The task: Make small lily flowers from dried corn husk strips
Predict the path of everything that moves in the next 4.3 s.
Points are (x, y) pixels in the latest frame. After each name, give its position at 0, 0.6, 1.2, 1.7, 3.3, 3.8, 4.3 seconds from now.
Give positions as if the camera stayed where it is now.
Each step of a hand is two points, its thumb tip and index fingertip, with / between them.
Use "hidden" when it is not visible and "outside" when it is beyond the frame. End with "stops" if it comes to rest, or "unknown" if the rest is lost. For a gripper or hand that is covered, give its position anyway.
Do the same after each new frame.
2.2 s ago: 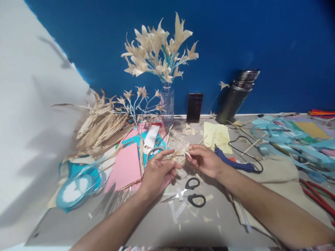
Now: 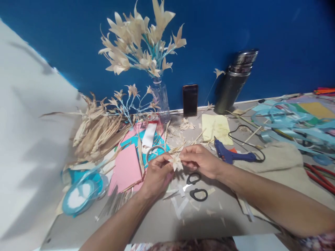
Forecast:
small corn husk lily flower: (177, 162) (149, 148) (158, 150) (189, 159) (154, 154) (160, 152) (167, 150)
left hand: (179, 163)/(174, 165) (158, 149)/(154, 156) (169, 156)/(167, 153) (195, 165)/(186, 162) (162, 160)/(158, 168) unknown
right hand: (179, 157)/(183, 162) (211, 107)/(207, 115) (233, 117)/(195, 132) (223, 158)/(195, 153) outside/(322, 180) unknown

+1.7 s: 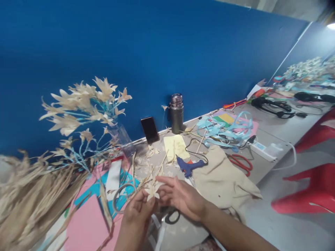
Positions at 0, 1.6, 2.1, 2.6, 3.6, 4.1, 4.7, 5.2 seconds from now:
small corn husk lily flower: (152, 190) (120, 199) (127, 194) (132, 189) (145, 206) (147, 206) (154, 207) (150, 212)
left hand: (156, 194)/(152, 193) (128, 203)/(127, 213) unknown
right hand: (173, 179)/(157, 181) (229, 165)/(227, 169) (258, 82)/(249, 87) (238, 89)/(235, 101) (153, 153)/(157, 157) (128, 172)/(127, 172) stops

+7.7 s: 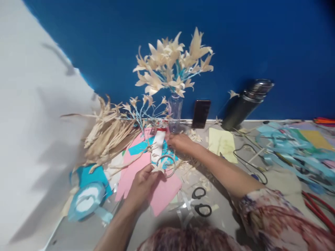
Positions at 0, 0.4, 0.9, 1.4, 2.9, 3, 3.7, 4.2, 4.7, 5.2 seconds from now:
small corn husk lily flower: (158, 168) (155, 166) (150, 166) (151, 164) (165, 177) (168, 175) (154, 192) stops
thin wire stem: hidden hidden hidden (179, 155) (225, 153) (222, 157) (186, 181) (192, 180) (196, 174) (207, 173)
left hand: (160, 171)/(163, 171) (160, 169)/(160, 171) (155, 166)/(156, 168) (154, 166)/(155, 171) (166, 180)/(164, 178) (166, 180)/(166, 178) (156, 169)/(159, 171) (188, 170)/(187, 174) (200, 165)/(193, 165) (215, 174)/(205, 165)
right hand: (171, 145)/(171, 148) (178, 143)/(175, 145) (185, 160)/(185, 161) (183, 151)/(184, 152) (223, 182)/(221, 182) (222, 186)/(220, 186) (208, 194)/(204, 196) (200, 192)/(195, 193) (198, 180)/(197, 179) (206, 182)/(206, 180)

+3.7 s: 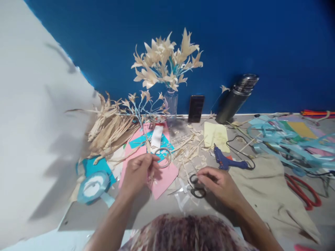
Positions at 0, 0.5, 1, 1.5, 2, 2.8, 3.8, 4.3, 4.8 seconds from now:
small black-handled scissors: (189, 187) (189, 187) (189, 187) (189, 187) (188, 184) (211, 175) (193, 181) stops
large red-handled scissors: (296, 188) (296, 188) (296, 188) (296, 188) (296, 188) (296, 188) (296, 188) (290, 177) outside
thin wire stem: (181, 166) (185, 163) (189, 158) (198, 156) (180, 155) (172, 145) hidden hidden hidden
left hand: (154, 156)/(157, 158) (182, 154)/(181, 158) (191, 149)/(187, 151) (203, 155)/(196, 150) (181, 153)/(175, 153) (162, 135)/(160, 139) (166, 142)/(163, 144) (165, 142)/(165, 142) (166, 139)/(166, 138)
right hand: (200, 176)/(197, 179) (193, 174)/(188, 175) (191, 162)/(190, 161) (197, 163)/(197, 162) (199, 186)/(197, 183) (226, 186)/(218, 177) (245, 172)/(239, 172) (290, 179)/(292, 182) outside

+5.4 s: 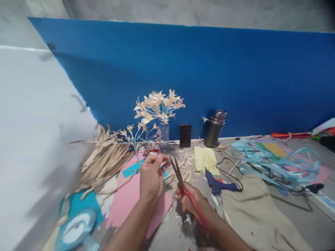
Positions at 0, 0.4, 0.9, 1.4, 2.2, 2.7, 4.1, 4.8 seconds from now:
large red-handled scissors: (183, 190) (184, 186) (193, 179) (190, 183) (205, 179) (215, 180) (194, 189) (238, 201)
thin wire stem: (169, 161) (172, 164) (182, 170) hidden hidden hidden hidden hidden
left hand: (164, 155)/(161, 160) (171, 158)/(167, 163) (184, 168)/(178, 166) (182, 162)/(179, 162) (181, 164)/(182, 167) (185, 171)/(185, 174) (186, 173)/(179, 180) (174, 173)/(169, 176)
right hand: (184, 195)/(178, 196) (179, 185)/(178, 193) (187, 176)/(188, 187) (180, 181)/(185, 189) (198, 176)/(200, 185) (212, 177)/(212, 189) (188, 194)/(196, 199) (231, 199)/(237, 200)

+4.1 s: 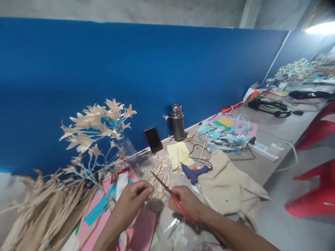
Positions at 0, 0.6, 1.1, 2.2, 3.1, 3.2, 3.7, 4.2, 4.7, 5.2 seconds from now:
small corn husk lily flower: outside outside outside outside (144, 201) (144, 197) (144, 192) (131, 191) (127, 191) (127, 193)
large red-handled scissors: (173, 195) (212, 183) hidden (224, 171) stops
thin wire stem: hidden hidden (143, 195) (152, 184) (150, 190) (150, 187) (148, 191) (146, 195) (144, 201) (144, 201)
left hand: (155, 187)/(152, 198) (143, 195)/(140, 200) (142, 189)/(139, 191) outside (144, 199)/(142, 203) (143, 196)/(143, 199) (151, 194)/(147, 191) (137, 192)/(137, 194) (134, 192)/(134, 194) (135, 193)/(136, 193)
right hand: (167, 205)/(176, 205) (205, 186)/(210, 184) unknown

